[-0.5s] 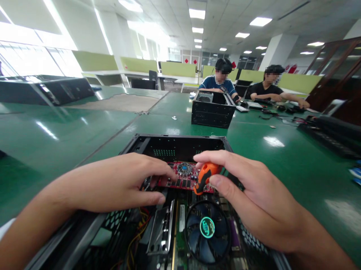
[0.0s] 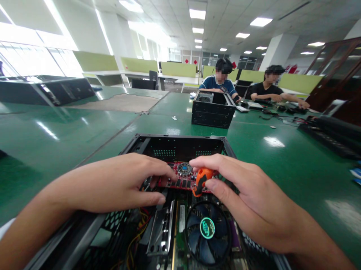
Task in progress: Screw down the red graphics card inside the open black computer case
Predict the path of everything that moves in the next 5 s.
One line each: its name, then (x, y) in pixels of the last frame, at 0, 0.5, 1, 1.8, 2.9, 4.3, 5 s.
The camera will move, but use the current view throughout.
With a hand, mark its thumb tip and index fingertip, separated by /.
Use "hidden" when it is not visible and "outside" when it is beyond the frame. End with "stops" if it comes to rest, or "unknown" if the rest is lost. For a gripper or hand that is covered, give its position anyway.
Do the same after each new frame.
orange and black screwdriver: (201, 182) (201, 182) (234, 174) (240, 180) (243, 231) (197, 233) (195, 255)
right hand: (209, 176)/(184, 172) (205, 178)/(187, 170) (241, 172)/(223, 173) (230, 180)/(243, 185) (247, 227)/(227, 245) (195, 226)/(173, 224) (176, 269)/(166, 263)

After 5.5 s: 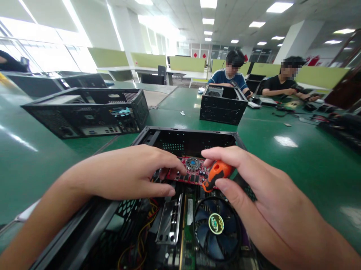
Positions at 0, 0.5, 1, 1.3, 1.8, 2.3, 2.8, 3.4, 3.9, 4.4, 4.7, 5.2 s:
orange and black screwdriver: (214, 177) (212, 180) (212, 176) (214, 182) (250, 163) (246, 161) (242, 163) (243, 169) (267, 179) (258, 232) (263, 230) (269, 235)
left hand: (171, 192)/(184, 184) (172, 191)/(184, 184) (172, 190)/(184, 183) (172, 191)/(181, 184) (173, 185)/(184, 176) (173, 185)/(185, 176) (176, 186)/(184, 174) (175, 186)/(184, 175) (174, 186)/(183, 175) stops
right hand: (225, 172)/(195, 165) (214, 175)/(194, 175) (198, 194)/(191, 171) (212, 182)/(192, 175) (242, 145)/(229, 141) (240, 148)/(227, 146) (236, 151)/(222, 149) (241, 158)/(220, 154) (245, 177)/(225, 169) (252, 226)/(235, 245) (259, 220)/(240, 239) (242, 230)/(251, 249)

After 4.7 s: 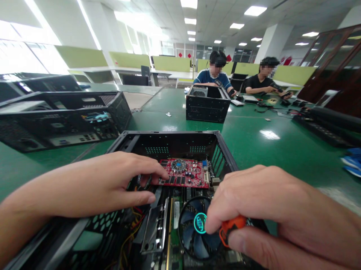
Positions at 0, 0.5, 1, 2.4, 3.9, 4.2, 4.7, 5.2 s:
orange and black screwdriver: (231, 230) (236, 235) (228, 234) (186, 246) (220, 173) (220, 177) (191, 180) (190, 182)
right hand: (229, 220)/(209, 243) (210, 234)/(221, 251) (206, 248)/(202, 229) (179, 261)/(155, 260) (221, 169)/(209, 174) (218, 174)/(209, 176) (197, 174)/(176, 173) (193, 177)/(173, 177)

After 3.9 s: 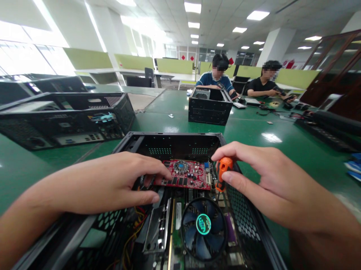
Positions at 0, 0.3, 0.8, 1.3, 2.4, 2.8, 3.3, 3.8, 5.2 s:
orange and black screwdriver: (223, 175) (223, 178) (196, 180) (195, 182) (250, 225) (231, 229) (204, 232) (190, 225) (191, 182)
left hand: (156, 195)/(169, 185) (156, 196)/(168, 185) (155, 198)/(170, 186) (155, 198)/(169, 187) (155, 195)/(167, 187) (156, 194)/(169, 188) (155, 194)/(168, 189) (159, 190)/(163, 175) (155, 199)/(170, 188)
right hand: (225, 170)/(213, 175) (222, 175)/(213, 177) (201, 174)/(181, 173) (198, 178)/(179, 177) (252, 243)/(234, 218) (217, 226)/(218, 243) (195, 240)/(173, 225) (177, 231)/(158, 217) (200, 176)/(175, 172)

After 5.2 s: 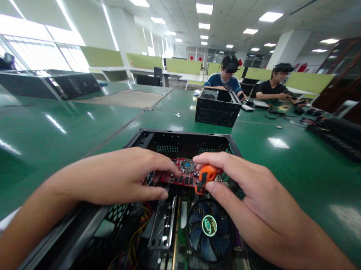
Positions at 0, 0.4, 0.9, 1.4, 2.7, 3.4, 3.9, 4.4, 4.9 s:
orange and black screwdriver: (204, 180) (204, 181) (206, 182) (238, 172) hidden (251, 227) (238, 243) (217, 239) (200, 235)
left hand: (165, 194)/(178, 184) (163, 194)/(177, 186) (165, 194)/(176, 186) (166, 193)/(175, 186) (166, 193)/(173, 187) (167, 193)/(172, 188) (165, 191)/(174, 185) (164, 190)/(175, 187) (165, 192)/(176, 188)
right hand: (213, 174)/(188, 168) (213, 177)/(187, 170) (207, 180)/(184, 175) (240, 163)/(222, 158) unknown

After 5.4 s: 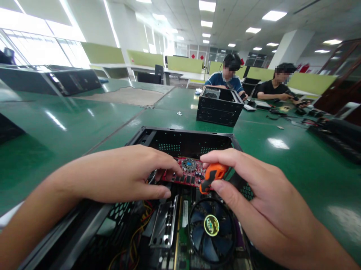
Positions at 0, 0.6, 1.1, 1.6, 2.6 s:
orange and black screwdriver: (211, 178) (209, 179) (208, 177) (270, 164) (247, 170)
right hand: (219, 173)/(196, 168) (215, 178)/(192, 176) (213, 174)/(186, 164) (269, 175)/(256, 149) (253, 161)/(231, 165)

